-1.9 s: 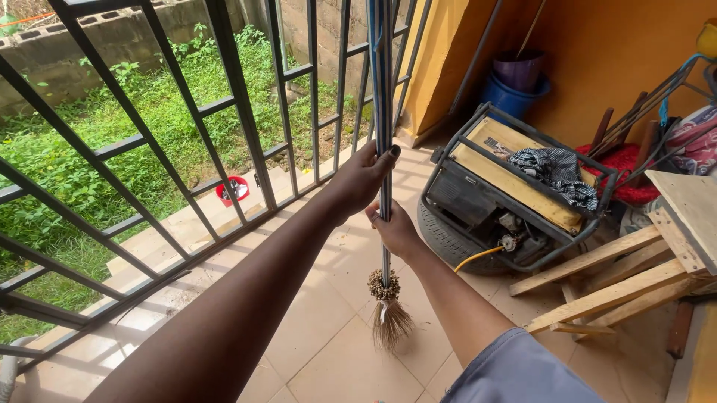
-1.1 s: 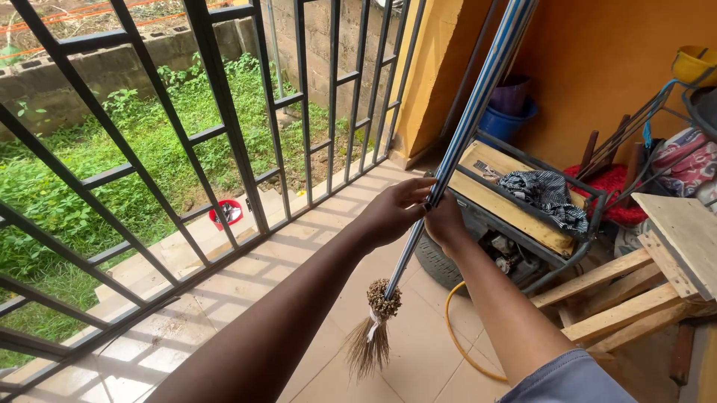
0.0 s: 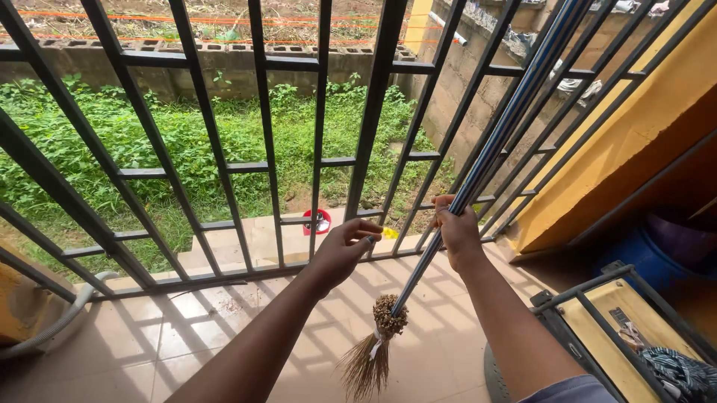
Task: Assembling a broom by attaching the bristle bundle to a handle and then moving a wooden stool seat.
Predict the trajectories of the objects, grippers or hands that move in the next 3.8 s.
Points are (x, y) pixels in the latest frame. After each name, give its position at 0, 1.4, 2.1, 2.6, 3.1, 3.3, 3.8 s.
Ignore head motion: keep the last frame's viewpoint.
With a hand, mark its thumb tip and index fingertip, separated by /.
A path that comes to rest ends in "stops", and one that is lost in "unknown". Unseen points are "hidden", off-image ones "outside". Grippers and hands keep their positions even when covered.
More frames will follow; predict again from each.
straw broom with blue striped handle: (458, 205) (409, 168) (419, 161) (416, 171) (418, 174) (417, 177) (418, 194)
left hand: (372, 241)/(380, 231) (335, 190)/(341, 188) (336, 189)/(341, 189) (344, 194)/(349, 193) (344, 201)/(349, 199) (344, 202)/(349, 200) (344, 223)/(350, 221)
right hand: (437, 201)/(435, 202) (397, 173)/(405, 178) (408, 161)/(420, 170) (404, 178)/(408, 183) (402, 185)/(410, 182) (402, 187)/(410, 183) (401, 207)/(410, 201)

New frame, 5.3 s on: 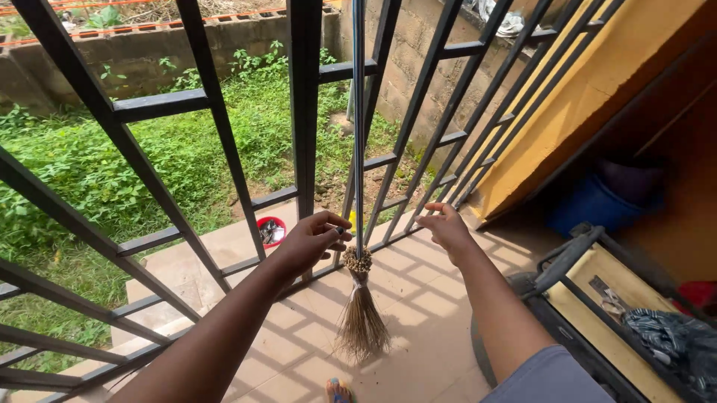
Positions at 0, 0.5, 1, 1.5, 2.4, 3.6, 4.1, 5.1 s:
left hand: (338, 232)/(348, 227) (401, 304)/(413, 305) (487, 373)/(496, 375) outside outside outside outside outside
right hand: (416, 218)/(426, 209) (494, 330)/(496, 316) outside outside outside outside outside outside

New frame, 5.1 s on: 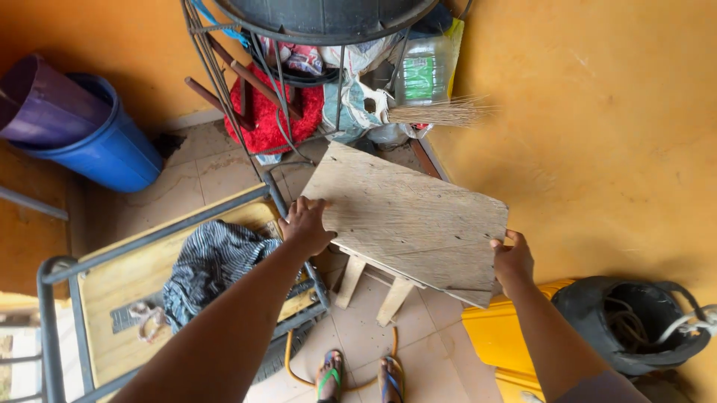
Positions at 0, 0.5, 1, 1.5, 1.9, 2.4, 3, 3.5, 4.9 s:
wooden stool: (403, 229) (405, 232) (406, 231) (405, 227) (407, 225) (408, 223) (406, 226) (407, 241) outside
left hand: (334, 235)/(327, 201) (326, 224)/(320, 195) (331, 209)/(306, 188) (325, 197)/(315, 191) (334, 195)/(313, 186) (332, 197)/(313, 186) (327, 191)/(322, 197) (324, 194)/(318, 197) outside
right hand: (492, 243)/(504, 235) (497, 244)/(509, 238) (503, 240)/(510, 240) (506, 238)/(512, 240) (508, 239)/(512, 241) (507, 236)/(508, 242) (509, 242)/(503, 254) (523, 267)/(511, 281) outside

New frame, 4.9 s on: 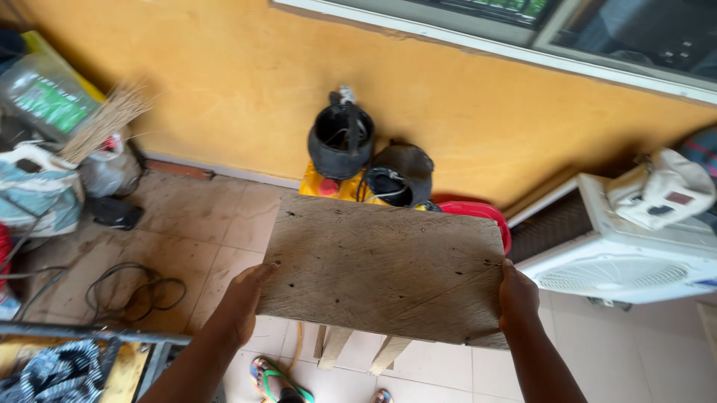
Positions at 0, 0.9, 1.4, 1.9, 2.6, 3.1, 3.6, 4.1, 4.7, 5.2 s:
wooden stool: (381, 278) (537, 311) (542, 291) (532, 288) (522, 285) (521, 281) (532, 304) (534, 319) stops
left hand: (272, 265)/(277, 268) (443, 302)/(433, 284) (447, 287)/(443, 266) (444, 283)/(434, 261) (436, 290)/(426, 270) (428, 277)/(423, 265) (475, 321)/(473, 306) outside outside outside
right hand: (508, 260)/(500, 268) (659, 320)/(648, 336) (658, 300)/(651, 310) (636, 297)/(647, 288) (577, 281)/(605, 269) (579, 278)/(606, 263) (541, 338)/(558, 318) outside outside outside

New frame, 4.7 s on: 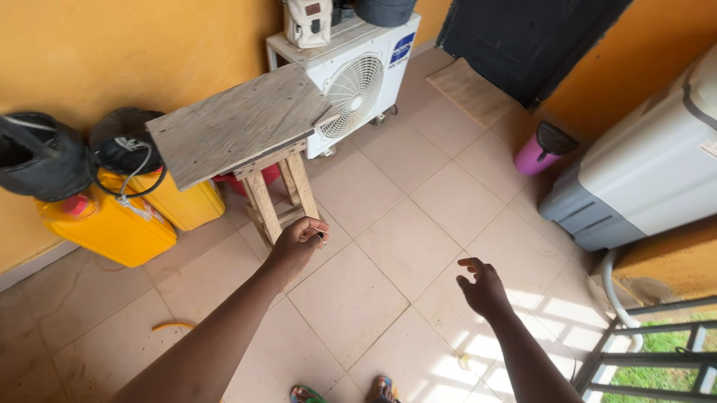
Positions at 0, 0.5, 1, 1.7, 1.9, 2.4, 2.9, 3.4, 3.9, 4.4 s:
left hand: (319, 237)/(326, 230) (413, 264)/(420, 261) (508, 263)/(516, 261) (447, 291)/(459, 296) (455, 335)/(466, 342) outside outside outside outside outside
right hand: (459, 278)/(461, 263) (556, 381)/(558, 367) (586, 369)/(591, 356) outside outside outside outside outside outside outside

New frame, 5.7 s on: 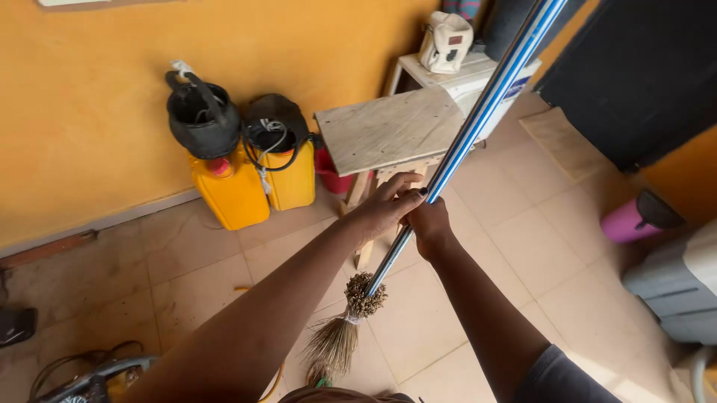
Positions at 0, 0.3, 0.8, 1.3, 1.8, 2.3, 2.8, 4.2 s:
straw broom with blue striped handle: (432, 193) (323, 152) (184, 133) (72, 136) outside outside outside outside
left hand: (421, 196)/(422, 179) (325, 157)/(321, 143) (169, 96)/(184, 120) outside/(1, 60) outside outside outside outside
right hand: (406, 194)/(404, 202) (301, 166)/(300, 170) (172, 157)/(179, 160) (65, 161)/(81, 169) outside outside outside outside

